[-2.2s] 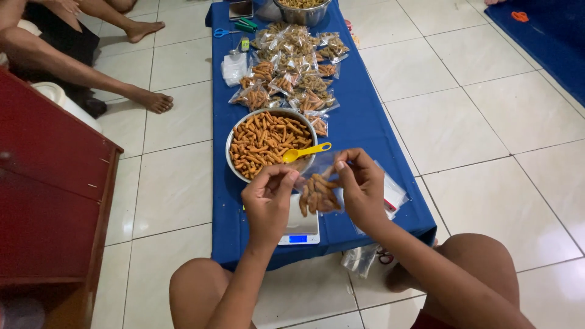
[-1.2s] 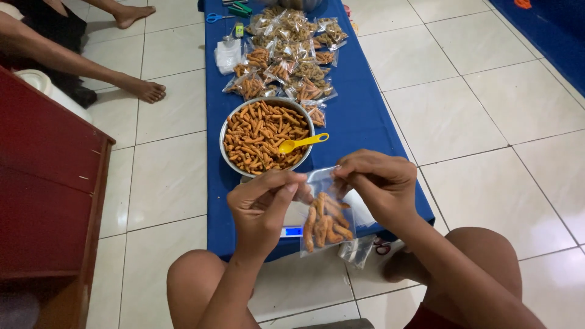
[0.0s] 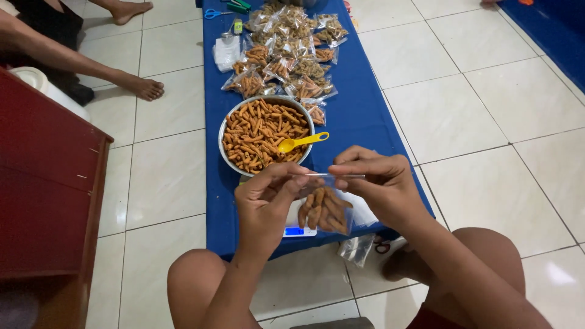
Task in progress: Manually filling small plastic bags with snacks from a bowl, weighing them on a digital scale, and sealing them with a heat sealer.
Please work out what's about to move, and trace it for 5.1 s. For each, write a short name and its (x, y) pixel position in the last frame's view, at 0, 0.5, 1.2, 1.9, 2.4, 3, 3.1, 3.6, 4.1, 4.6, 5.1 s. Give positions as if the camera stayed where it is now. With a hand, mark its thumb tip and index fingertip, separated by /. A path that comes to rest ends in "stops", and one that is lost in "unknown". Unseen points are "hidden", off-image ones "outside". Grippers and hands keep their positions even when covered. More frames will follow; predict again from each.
small clear bag filled with snack sticks: (325, 205) (326, 203) (324, 201) (312, 192) (308, 184) (340, 192) stops
red stapler: hidden hidden hidden (369, 195) (361, 166) (360, 152) (359, 152) (359, 154) (358, 154) (352, 157) (355, 152)
left hand: (305, 178)/(308, 171) (309, 192)/(312, 186) (308, 178)/(299, 169) (302, 174)/(304, 171) (296, 171)/(297, 164) (334, 185)/(337, 178) (336, 186)/(337, 179) (345, 187)/(346, 181) (342, 186)/(345, 181) (340, 186)/(343, 180) (337, 185)/(342, 182)
right hand: (333, 182)/(329, 167) (339, 183)/(329, 183) (335, 179)/(337, 173) (347, 188)/(368, 182) (363, 156)/(353, 156) (386, 109)/(355, 135) (385, 109)/(354, 137) (375, 110)/(353, 147) (376, 110)/(353, 148) (367, 116)/(344, 152) (356, 118)/(346, 148)

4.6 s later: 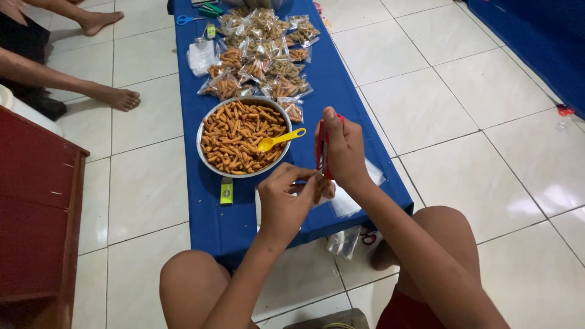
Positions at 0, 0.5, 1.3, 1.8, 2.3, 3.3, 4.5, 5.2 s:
small clear bag filled with snack sticks: (324, 188) (321, 188) (302, 178) (302, 129) (243, 63) stops
red stapler: (324, 148) (327, 142) (333, 153) (324, 109) (331, 156) (340, 159) stops
left hand: (315, 177)/(317, 170) (312, 176)/(316, 172) (280, 153)/(280, 153) (221, 143)/(230, 144) (257, 144)/(260, 148) (284, 174)/(279, 172) (277, 176)/(273, 172) (356, 294)/(377, 282)
right hand: (334, 107)/(317, 144) (325, 110)/(319, 140) (314, 164)/(312, 162) (310, 105)/(311, 109) (332, 169)/(336, 160) (343, 192)/(352, 173) (371, 182)/(371, 179) (365, 188)/(362, 185)

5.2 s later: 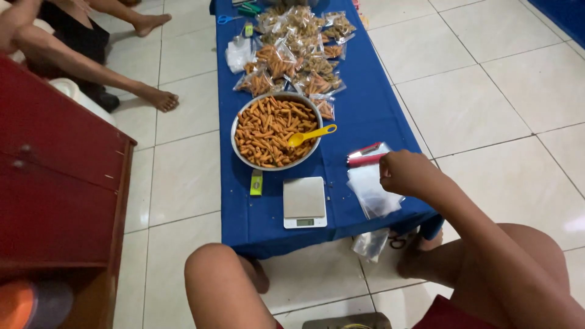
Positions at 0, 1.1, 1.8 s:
empty clear plastic bag: (378, 190) (329, 159) (329, 155)
left hand: (360, 275)/(384, 267) (313, 159)/(314, 161) (320, 161)/(329, 163)
right hand: (389, 183)/(386, 181) (335, 148)/(340, 127) (327, 169)/(334, 162)

